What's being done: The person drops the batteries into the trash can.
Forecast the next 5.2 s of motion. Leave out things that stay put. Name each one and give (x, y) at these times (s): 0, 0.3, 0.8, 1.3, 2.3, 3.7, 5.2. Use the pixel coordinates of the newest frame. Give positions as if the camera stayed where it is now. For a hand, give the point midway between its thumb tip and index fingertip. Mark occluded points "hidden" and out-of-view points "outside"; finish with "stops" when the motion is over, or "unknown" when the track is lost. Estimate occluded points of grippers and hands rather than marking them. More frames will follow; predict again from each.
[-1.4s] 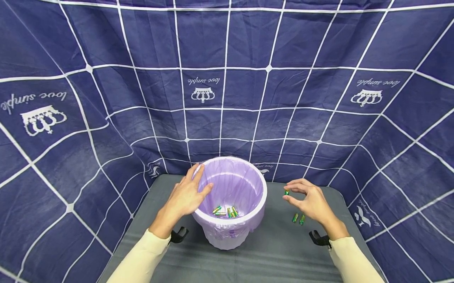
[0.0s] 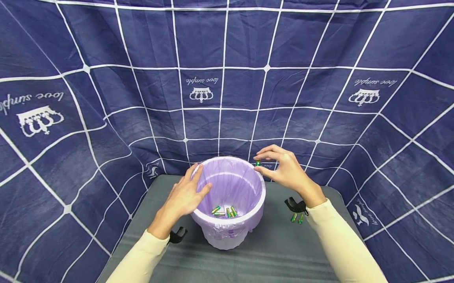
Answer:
green and yellow battery: (258, 164) (247, 159) (231, 158) (226, 174) hidden hidden hidden
right hand: (253, 166) (242, 162) (226, 161) (221, 164) (263, 171) (295, 205) (298, 224)

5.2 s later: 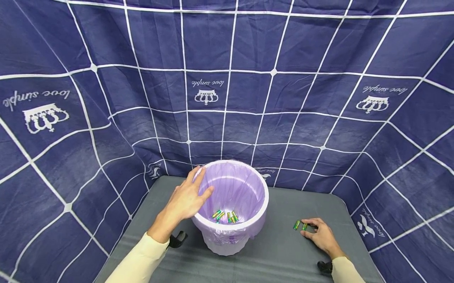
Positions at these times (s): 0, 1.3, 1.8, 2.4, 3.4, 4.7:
green and yellow battery: (304, 227) (307, 225) (306, 219) (301, 208) (288, 193) (258, 171)
right hand: (301, 231) (303, 227) (302, 221) (297, 210) (283, 197) (253, 172)

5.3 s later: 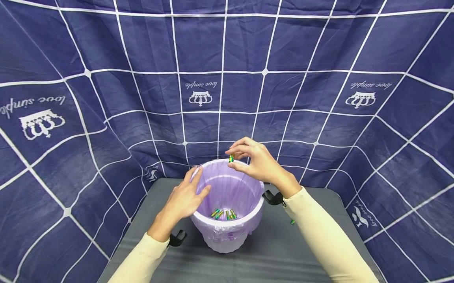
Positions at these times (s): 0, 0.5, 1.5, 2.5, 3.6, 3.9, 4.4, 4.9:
green and yellow battery: (231, 159) (226, 189) hidden hidden hidden hidden hidden hidden
right hand: (225, 161) (222, 167) (257, 170) (282, 196) (288, 219) (288, 220) (290, 222) (289, 218)

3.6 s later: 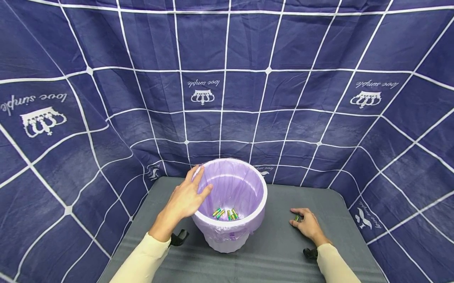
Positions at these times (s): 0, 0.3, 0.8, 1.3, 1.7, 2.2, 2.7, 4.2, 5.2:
green and yellow battery: (297, 219) (296, 218) (297, 219) (295, 216) (293, 210) (288, 200) (280, 192) (259, 168) (231, 161)
right hand: (290, 219) (290, 221) (292, 223) (291, 219) (289, 211) (284, 202) (276, 194) (253, 167) (224, 162)

